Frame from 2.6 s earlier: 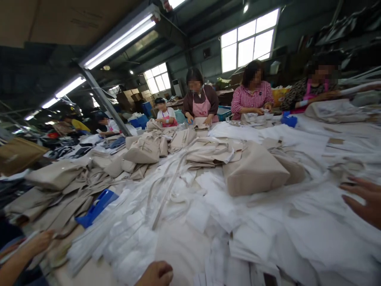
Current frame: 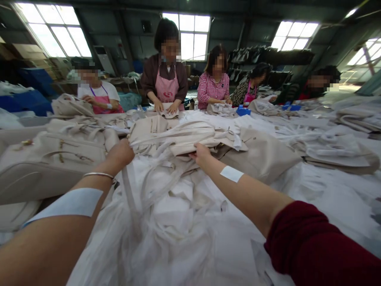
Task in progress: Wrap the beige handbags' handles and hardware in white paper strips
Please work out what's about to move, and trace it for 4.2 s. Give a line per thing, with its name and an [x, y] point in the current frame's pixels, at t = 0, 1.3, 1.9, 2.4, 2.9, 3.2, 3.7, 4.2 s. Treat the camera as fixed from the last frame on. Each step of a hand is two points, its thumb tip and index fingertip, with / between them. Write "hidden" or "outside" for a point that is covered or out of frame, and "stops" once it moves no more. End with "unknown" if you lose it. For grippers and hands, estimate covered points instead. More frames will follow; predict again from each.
beige handbag with gold zipper: [201, 139] outside hidden outside outside outside hidden hidden
right hand: [194, 144]/[196, 143] outside unknown

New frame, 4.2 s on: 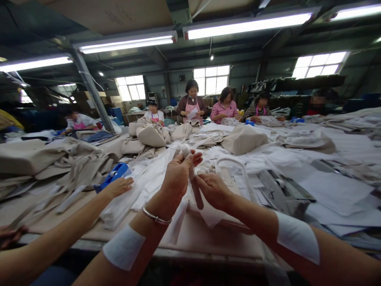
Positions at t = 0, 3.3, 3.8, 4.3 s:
beige handbag with gold zipper: [219, 214] [221, 196] [227, 205] [220, 211]
left hand: [195, 154]/[196, 151] [189, 187]/[193, 193] [191, 206]/[195, 206] [192, 218]/[192, 213]
right hand: [194, 174]/[201, 190] [245, 196]/[243, 204] [279, 207]/[258, 200] [257, 233]/[259, 240]

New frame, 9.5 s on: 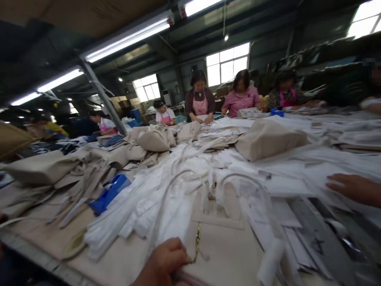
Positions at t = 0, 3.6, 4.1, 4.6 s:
beige handbag with gold zipper: [221, 246] hidden [212, 254] [228, 254]
white wrapping sheet: hidden [305, 125] [262, 136] [195, 213]

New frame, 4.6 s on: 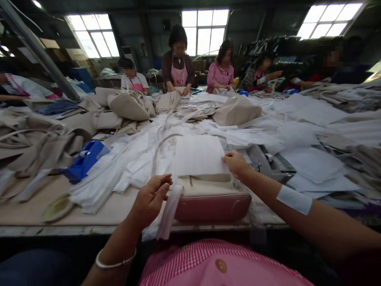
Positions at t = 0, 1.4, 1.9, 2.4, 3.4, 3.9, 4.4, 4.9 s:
beige handbag with gold zipper: [208, 193] [208, 193] [208, 193] [208, 193] [202, 192] [202, 195] [207, 202] [207, 202]
white wrapping sheet: [198, 156] [202, 142] [218, 151] [205, 157] [206, 163] [215, 170] [203, 179] [203, 179]
right hand: [222, 159]/[223, 159] [198, 211]/[184, 202] [200, 196]/[191, 189] [214, 170]/[215, 180] unknown

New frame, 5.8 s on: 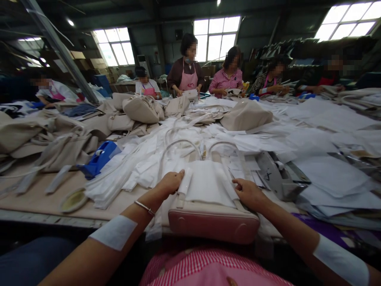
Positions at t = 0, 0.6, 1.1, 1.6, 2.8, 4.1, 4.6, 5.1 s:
beige handbag with gold zipper: [211, 210] [211, 209] [209, 212] [209, 212] [211, 220] [229, 252] [227, 248] [210, 233]
left hand: [186, 172]/[182, 185] [185, 187]/[180, 189] [178, 192]/[174, 189] [185, 190]/[181, 190] [158, 183]/[157, 184] [216, 168]/[217, 178] [207, 141]/[207, 142] [205, 99]/[209, 101]
right hand: [235, 189]/[232, 182] [235, 191]/[233, 186] [237, 191]/[231, 187] [234, 189]/[233, 184] [235, 192]/[232, 191] [209, 150]/[214, 156] [199, 172]/[203, 178] [232, 213]/[244, 228]

